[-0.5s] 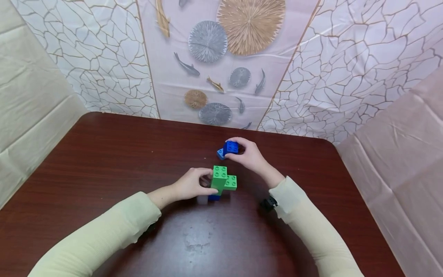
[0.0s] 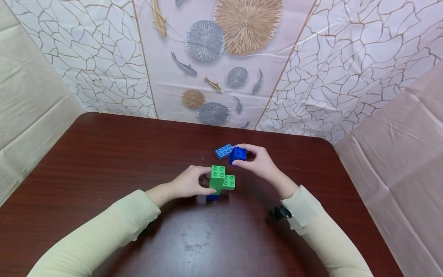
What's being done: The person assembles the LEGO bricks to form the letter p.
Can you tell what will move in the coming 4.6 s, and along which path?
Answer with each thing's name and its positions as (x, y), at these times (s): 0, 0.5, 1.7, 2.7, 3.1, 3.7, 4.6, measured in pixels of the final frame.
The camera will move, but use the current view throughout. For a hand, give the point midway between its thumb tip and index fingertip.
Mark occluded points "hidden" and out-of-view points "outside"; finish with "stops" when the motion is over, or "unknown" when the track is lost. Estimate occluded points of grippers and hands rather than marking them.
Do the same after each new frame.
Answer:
dark blue square brick: (238, 155) (237, 166) (238, 174) stops
right hand: (238, 154) (235, 165) (235, 174) stops

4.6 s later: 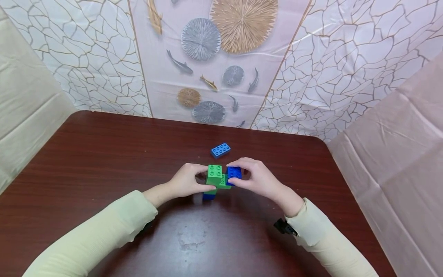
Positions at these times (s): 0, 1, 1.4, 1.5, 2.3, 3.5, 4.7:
light blue long brick: (221, 150) (221, 150) (221, 150) (221, 150) (222, 152) (236, 145) (241, 147)
right hand: (232, 174) (238, 171) (240, 150) (237, 148) (223, 151) (238, 145) (242, 147)

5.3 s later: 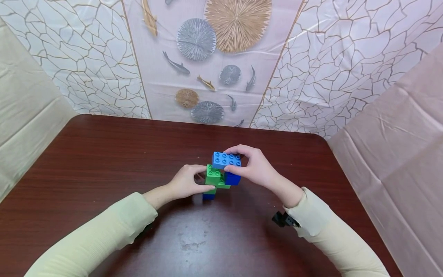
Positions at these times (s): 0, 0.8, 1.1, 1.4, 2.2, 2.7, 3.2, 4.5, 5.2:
light blue long brick: (227, 161) (222, 166) (222, 167) (221, 167) (221, 167) (221, 167) (221, 168) (221, 169) (222, 161)
right hand: (228, 160) (223, 167) (223, 167) (223, 169) (216, 167) (219, 167) (230, 166) (231, 171) (233, 161)

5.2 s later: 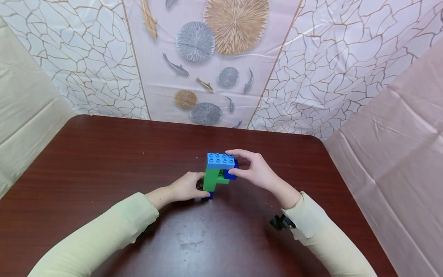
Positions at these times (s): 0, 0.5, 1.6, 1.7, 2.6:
dark blue square brick: (231, 172) (231, 161) (229, 152) (229, 153) (227, 160)
light blue long brick: (221, 161) (222, 147) (220, 142) (220, 143) (218, 150)
green brick tower with blue base: (211, 179) (212, 171) (214, 166) (214, 167) (214, 170)
left hand: (215, 187) (213, 180) stops
right hand: (231, 161) (235, 148) (233, 144) (233, 145) (231, 153)

